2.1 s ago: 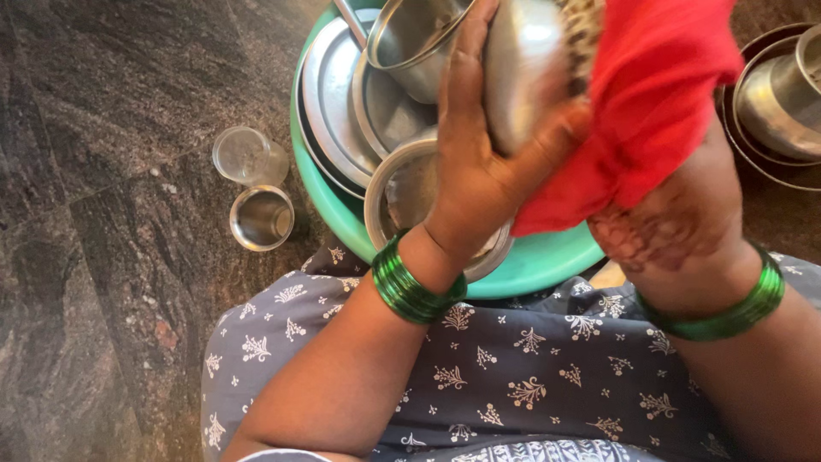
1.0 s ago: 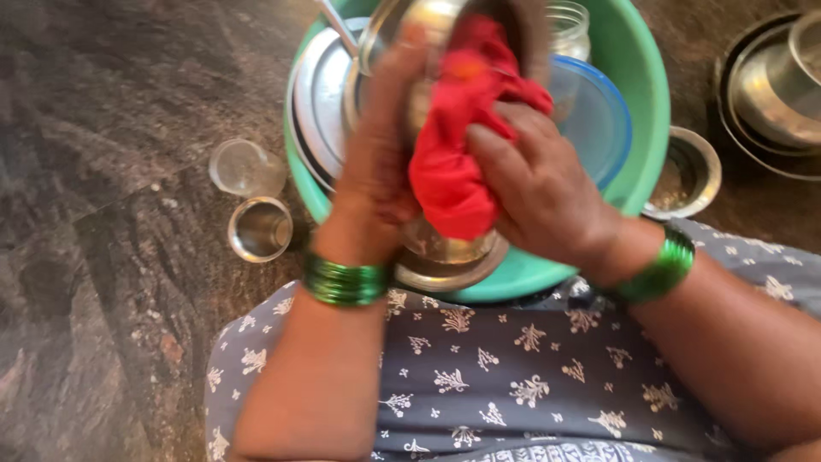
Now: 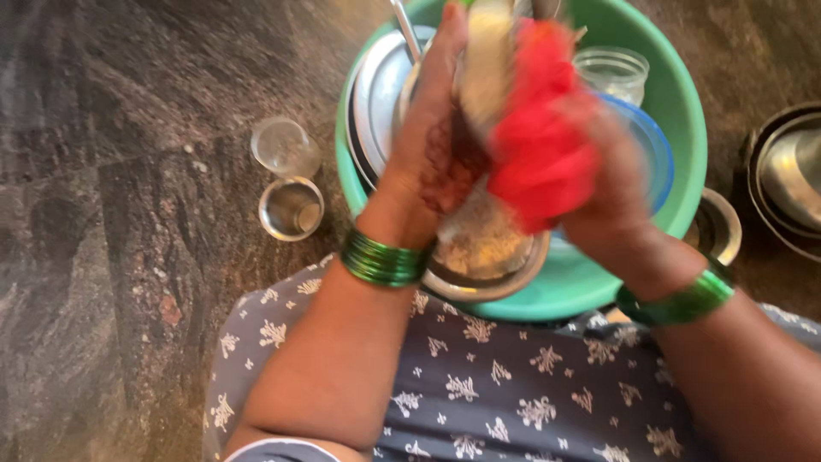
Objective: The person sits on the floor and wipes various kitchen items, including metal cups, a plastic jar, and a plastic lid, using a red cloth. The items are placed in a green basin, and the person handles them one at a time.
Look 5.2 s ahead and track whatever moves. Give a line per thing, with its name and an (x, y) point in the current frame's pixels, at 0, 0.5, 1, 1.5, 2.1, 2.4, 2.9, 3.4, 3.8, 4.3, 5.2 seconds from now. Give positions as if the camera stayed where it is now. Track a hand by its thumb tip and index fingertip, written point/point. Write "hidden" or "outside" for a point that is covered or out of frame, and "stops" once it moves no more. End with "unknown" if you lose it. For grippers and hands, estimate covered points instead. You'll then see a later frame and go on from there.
red cloth: (541, 135) (543, 56) (603, 42) (687, 109) (520, 151) (516, 156) (528, 167) (653, 133) (573, 73) (592, 40) (605, 68)
small steel pot with flared rim: (498, 71) (503, 100) (506, 117) (574, 91) (518, 66) (531, 68) (565, 62) (547, 68) (513, 96) (492, 113) (508, 131)
left hand: (458, 28)/(506, 17) (468, 73)/(498, 63) (475, 81)/(508, 71) (586, 121)/(508, 33) (515, 61)/(545, 46) (522, 51)/(551, 24) (535, 46)/(570, 36) (455, 38)/(504, 41) (507, 75)/(552, 61) (600, 137)/(585, 86) (631, 171)/(604, 136)
right hand: (585, 114)/(563, 101) (529, 138)/(538, 72) (563, 87)/(569, 17) (682, 99)/(626, 54) (509, 200)/(535, 126) (509, 203)/(528, 124) (513, 184)/(534, 114) (631, 108)/(624, 68) (534, 180)/(557, 109) (605, 96)/(573, 56) (589, 143)/(602, 68)

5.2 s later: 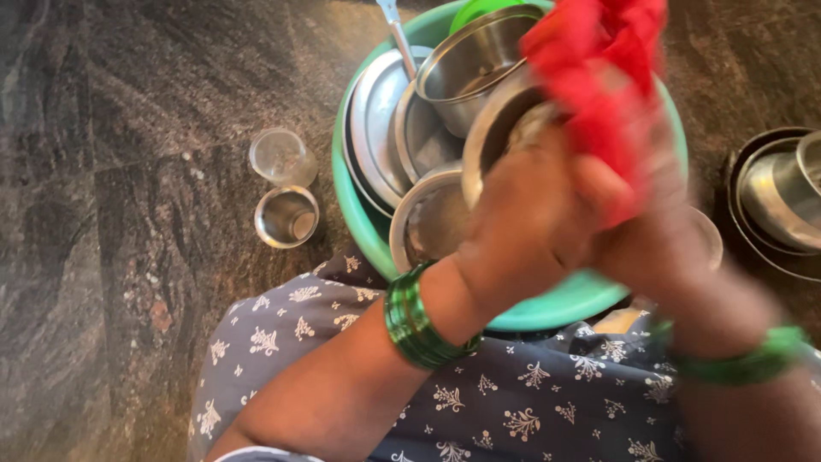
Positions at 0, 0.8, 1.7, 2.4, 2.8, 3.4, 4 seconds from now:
red cloth: (603, 83) (584, 93) (735, 102) (721, 98) (736, 93) (566, 169) (548, 126)
small steel pot with flared rim: (516, 139) (507, 146) (224, 214) (222, 227) stops
small clear plastic jar: (282, 158) (282, 158) (282, 158) (306, 154) (334, 68) hidden hidden
left hand: (635, 181)/(602, 148) (571, 146)/(590, 139) (221, 215)/(204, 208) (311, 157)/(289, 143) (296, 76)/(290, 86) (584, 114)/(613, 149) (505, 89)/(550, 146)
right hand: (587, 155)/(600, 84) (558, 175)/(603, 77) (732, 97)/(710, 65) (719, 114)/(711, 63) (730, 131)/(727, 64) (558, 219)/(551, 119) (525, 209)/(554, 80)

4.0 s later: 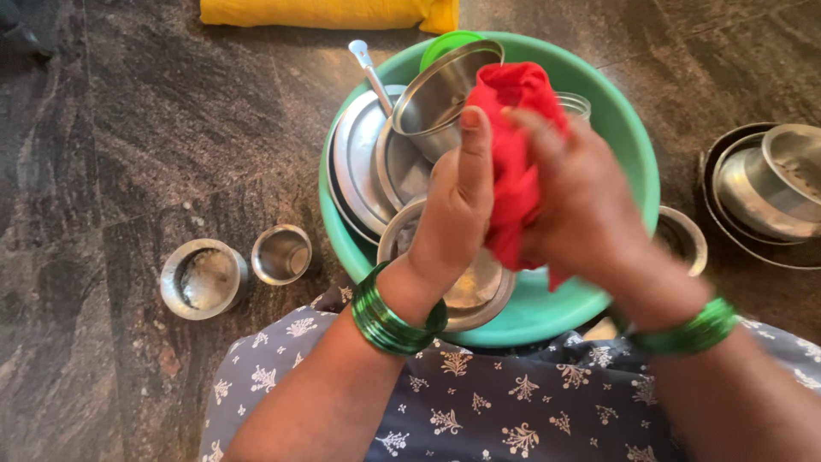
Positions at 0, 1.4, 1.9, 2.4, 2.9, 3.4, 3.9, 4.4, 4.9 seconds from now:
red cloth: (516, 154) (568, 145) (535, 170) (500, 301) (467, 348) (639, 180) (524, 199) (540, 190) (509, 194)
small clear plastic jar: hidden (509, 131) (519, 117) (480, 99) (512, 129) (520, 165) (518, 151) (512, 144) (506, 148)
left hand: (465, 126)/(520, 172) (481, 87)/(497, 72) (468, 88)/(505, 73) (403, 63)/(466, 58) (474, 111)/(496, 110) (485, 122)/(493, 117) (486, 93)/(500, 71) (472, 98)/(494, 80) (473, 103)/(491, 77)
right hand: (505, 233)/(514, 112) (542, 185)/(554, 134) (508, 202)/(500, 182) (512, 283)/(469, 230) (441, 316)/(419, 271) (588, 218)/(575, 169) (514, 224)/(502, 182) (510, 220)/(501, 183) (505, 220)/(494, 183)

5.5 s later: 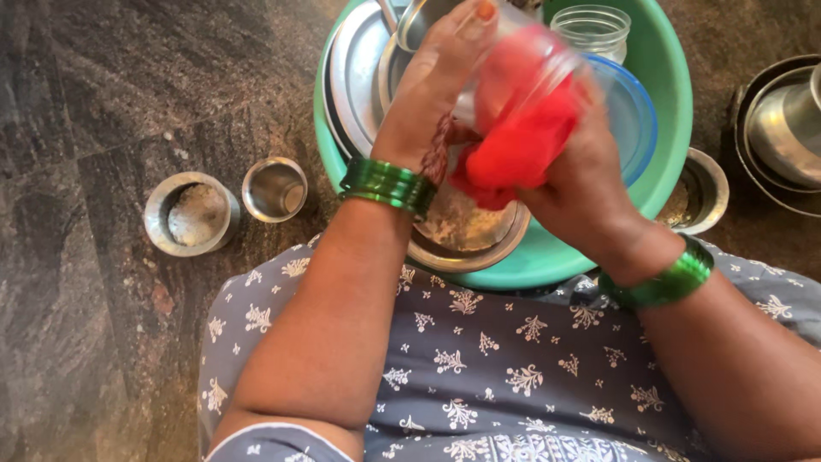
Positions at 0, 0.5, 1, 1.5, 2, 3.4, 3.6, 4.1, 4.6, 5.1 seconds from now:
red cloth: (520, 135) (636, 127) (641, 60) (660, 80) (683, 80) (768, 73) (777, 71) outside (802, 104) (804, 108)
small clear plastic jar: (520, 67) (551, 83) (592, 123) (584, 156) (521, 136) (264, 116) (262, 131) (261, 123) stops
left hand: (486, 17)/(505, 6) (478, 12)/(530, 29) (568, 106)/(558, 96) (566, 130)/(559, 113) (534, 97)/(520, 52) (259, 120)/(255, 110) (269, 118)/(254, 99) (422, 257)/(413, 252) (485, 276)/(462, 259) (544, 272)/(527, 253)
right hand: (519, 166)/(508, 127) (612, 100)/(610, 43) (656, 47)/(672, 8) (748, 26)/(741, 22) (817, 10)/outside outside outside outside outside outside

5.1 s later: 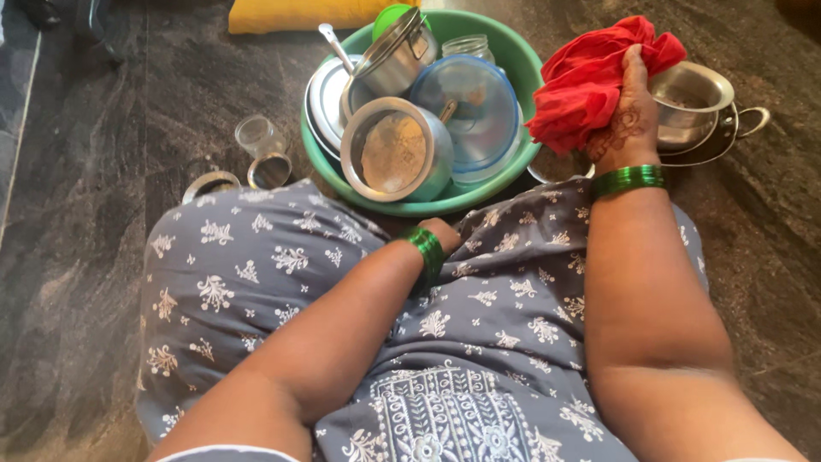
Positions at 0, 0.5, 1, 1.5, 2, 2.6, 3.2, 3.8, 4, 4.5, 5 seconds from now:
red cloth: (590, 85) (604, 59) (592, 75) (572, 44) (517, 1) (579, 11) (579, 12) (570, 13) (558, 23) (542, 20) outside
large clear plastic jar with label: (467, 50) (467, 50) (467, 50) (467, 50) (467, 50) (467, 50) (480, 55) (419, 46) (406, 42) (389, 32) (387, 33)
left hand: (469, 243)/(460, 234) (564, 389)/(596, 346) (481, 297)/(498, 229) (426, 215)/(442, 202) (432, 222)/(437, 209) (415, 40)/(404, 26) (478, 54)/(480, 59) (357, 65)/(373, 66) (361, 72)/(377, 66) (370, 73)/(386, 69) (360, 45)/(373, 57)
right hand: (643, 44)/(607, 42) (666, 5)/outside (622, 17)/(588, 14) outside outside outside outside outside outside outside (424, 37)/outside

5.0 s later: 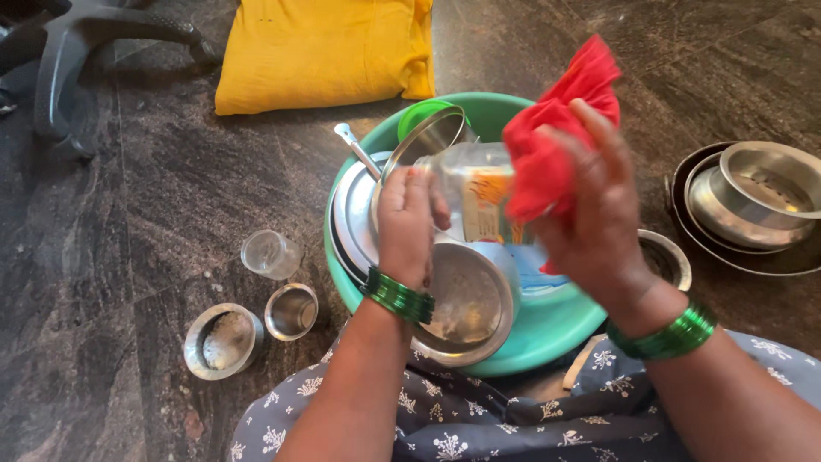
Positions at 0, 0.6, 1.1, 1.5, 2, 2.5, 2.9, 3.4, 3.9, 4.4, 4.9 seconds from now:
red cloth: (554, 141) (524, 171) (523, 168) (573, 151) (487, 169) (490, 157) (558, 171) (483, 163) (485, 164) (481, 161) (551, 145)
large clear plastic jar with label: (488, 193) (506, 243) (514, 268) (517, 233) (415, 162) (427, 168) (474, 165) (423, 138) (413, 141) (421, 138) (475, 154)
left hand: (420, 167)/(435, 180) (491, 184)/(480, 203) (467, 174)/(462, 207) (453, 163)/(445, 144) (408, 145)/(394, 123) (423, 153)/(410, 116) (424, 155)/(422, 114) (400, 140)/(409, 116) (396, 141)/(411, 114) (411, 142)/(404, 115) (450, 164)/(419, 114)
right hand: (534, 194)/(560, 134) (499, 265)/(497, 149) (504, 242)/(501, 159) (546, 193)/(549, 107) (511, 232)/(520, 166) (529, 231)/(532, 165) (557, 178)/(551, 124) (480, 261)/(487, 179) (516, 245)/(502, 175) (510, 233)/(485, 182) (522, 210)/(566, 123)

